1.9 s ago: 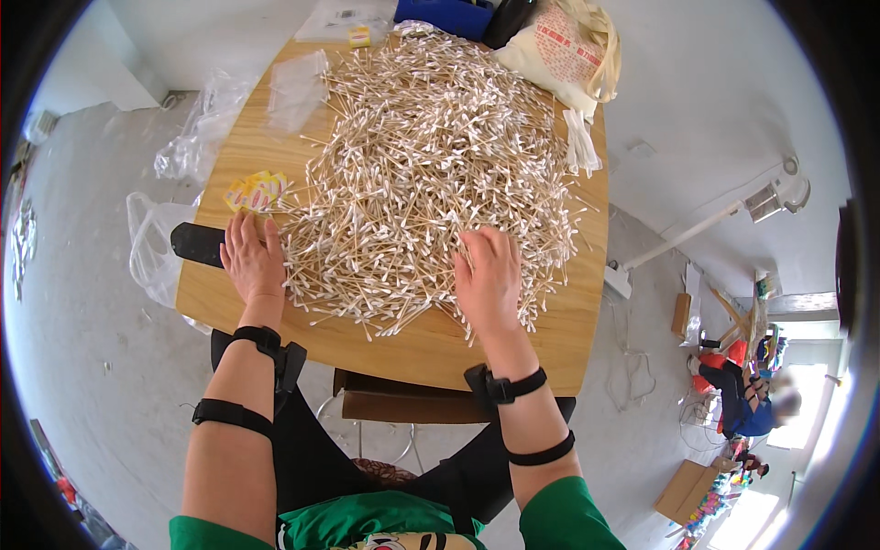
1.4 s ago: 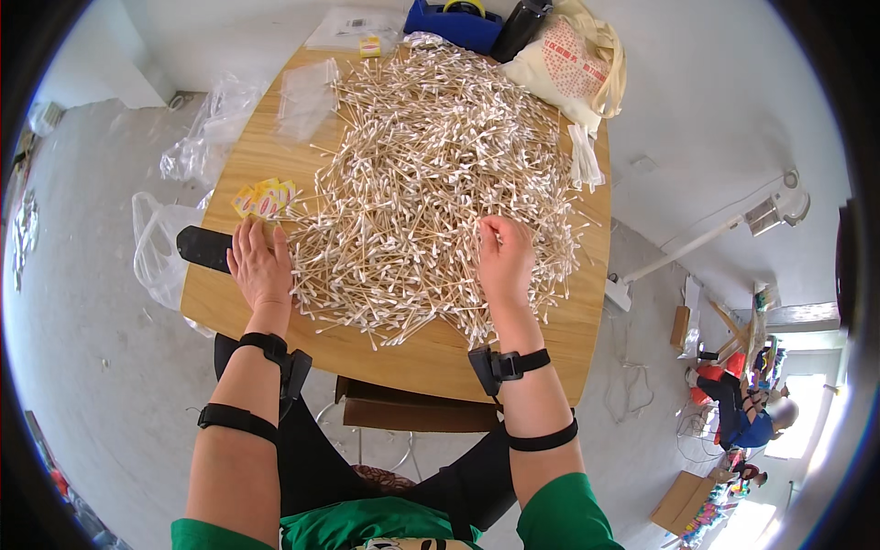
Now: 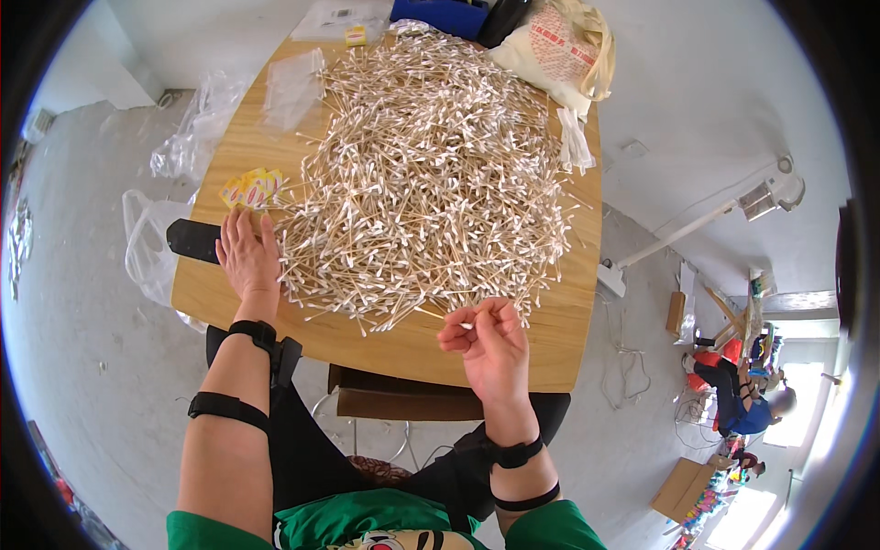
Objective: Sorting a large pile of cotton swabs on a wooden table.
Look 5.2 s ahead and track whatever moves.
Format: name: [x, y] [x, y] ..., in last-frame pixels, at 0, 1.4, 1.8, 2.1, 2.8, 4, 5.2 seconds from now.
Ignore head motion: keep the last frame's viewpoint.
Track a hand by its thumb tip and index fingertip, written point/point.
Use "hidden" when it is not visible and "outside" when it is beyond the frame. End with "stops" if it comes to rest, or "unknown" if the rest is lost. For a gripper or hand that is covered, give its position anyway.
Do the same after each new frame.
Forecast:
left hand: [264, 219]/[245, 211] [267, 218]/[246, 211] [265, 219]/[245, 211] [264, 219]/[244, 210] [232, 228]/[229, 221] [443, 290]/[434, 290] [372, 318]/[381, 313]
right hand: [477, 314]/[474, 310] [467, 275]/[463, 269] [521, 283]/[523, 274] [566, 300]/[579, 290] [565, 278]/[586, 275] stops

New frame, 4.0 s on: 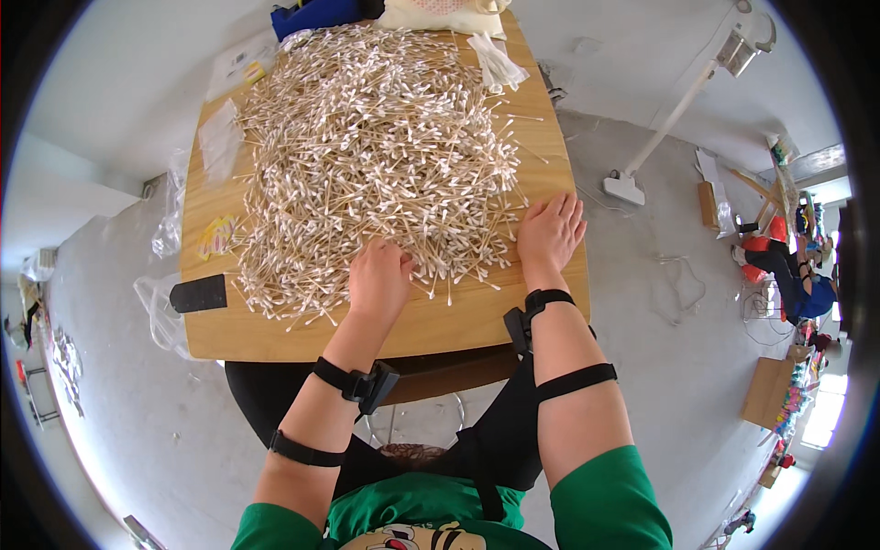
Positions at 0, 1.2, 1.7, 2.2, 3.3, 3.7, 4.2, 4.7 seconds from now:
wooden cotton swab: hidden hidden hidden hidden [246, 254] [413, 378] hidden hidden
left hand: [409, 262]/[401, 264] [343, 311]/[351, 303] [303, 275]/[305, 264] [282, 275]/[282, 263] [245, 255]/[253, 257] [397, 377]/[394, 376] [397, 340]/[392, 338] [461, 258]/[464, 231]
right hand: [542, 204]/[567, 192] [542, 204]/[567, 192] [542, 204]/[566, 192] [542, 204]/[567, 194] [544, 205]/[567, 194] [544, 203]/[570, 193] [542, 206]/[565, 194] [514, 191]/[538, 173]

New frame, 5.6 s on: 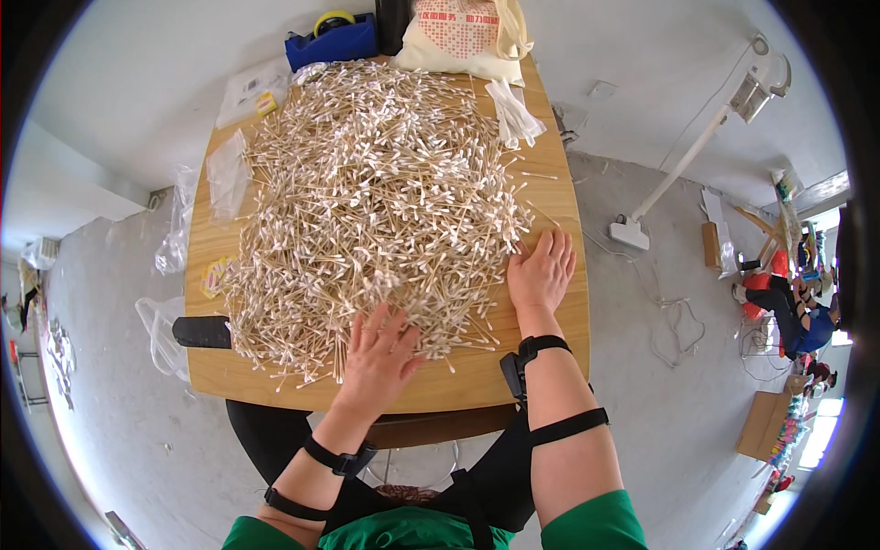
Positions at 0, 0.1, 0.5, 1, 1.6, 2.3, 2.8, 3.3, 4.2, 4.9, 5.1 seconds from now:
left hand: [414, 357]/[412, 329] [429, 362]/[427, 336] [391, 342]/[384, 319] [437, 362]/[449, 345] [350, 313]/[354, 295] [449, 362]/[457, 347] [415, 356]/[419, 340] [462, 325]/[466, 305] [441, 322]/[438, 297] [448, 271]/[439, 235] [435, 294]/[432, 266]

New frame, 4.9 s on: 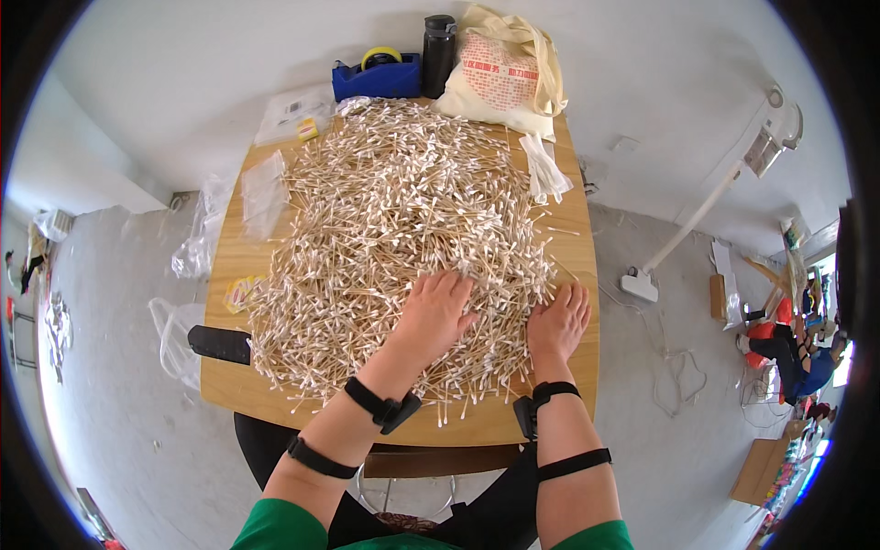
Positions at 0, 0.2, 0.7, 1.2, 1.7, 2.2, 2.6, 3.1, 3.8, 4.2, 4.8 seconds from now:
small bunch of cotton swabs: hidden hidden hidden hidden hidden hidden hidden hidden hidden [389, 251] [341, 267]
left hand: [473, 315]/[467, 281] [459, 336]/[458, 310] [393, 268]/[397, 258] [383, 343]/[394, 336] [358, 321]/[365, 315] [394, 276]/[399, 272] [356, 258]/[358, 256] [420, 476]/[424, 470] [375, 304]/[382, 287] [388, 263]/[389, 248] [329, 245]/[338, 245]

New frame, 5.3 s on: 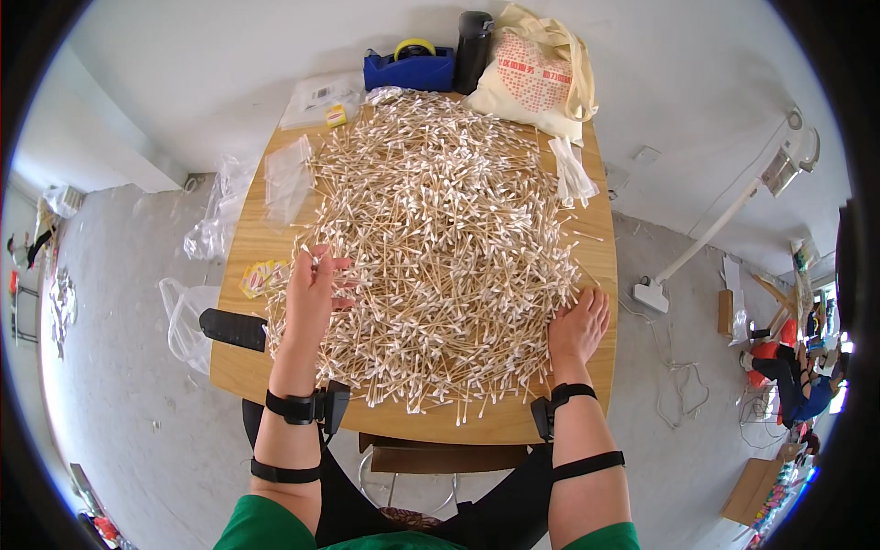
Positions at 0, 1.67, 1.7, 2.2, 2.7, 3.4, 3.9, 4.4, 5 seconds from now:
large handful of cotton swabs: hidden [448, 182] [448, 182] [422, 146] [392, 173] [352, 238] hidden hidden hidden
left hand: [330, 262]/[333, 252] [451, 213]/[467, 195] [450, 212]/[464, 196] [430, 171]/[406, 144] [397, 189]/[382, 175] [344, 258]/[332, 234] [367, 292]/[358, 261] [400, 246]/[395, 237] [461, 343]/[473, 334]

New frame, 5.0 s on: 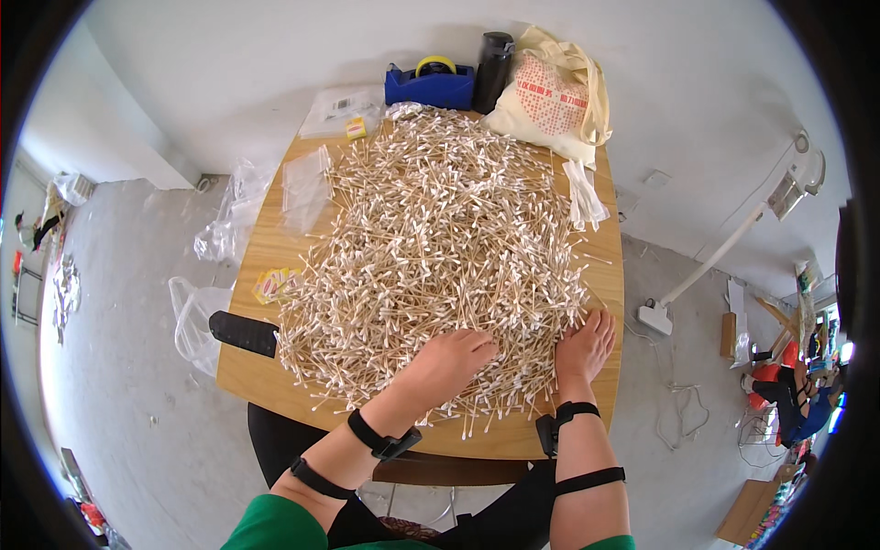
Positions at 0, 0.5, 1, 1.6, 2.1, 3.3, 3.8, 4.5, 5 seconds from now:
left hand: [471, 359]/[483, 351] [442, 309]/[439, 286] [457, 358]/[463, 347] [388, 294]/[386, 292] [386, 262]/[376, 261] [361, 292]/[359, 285] [396, 250]/[378, 258] [389, 267]/[390, 267] [451, 502]/[452, 501]

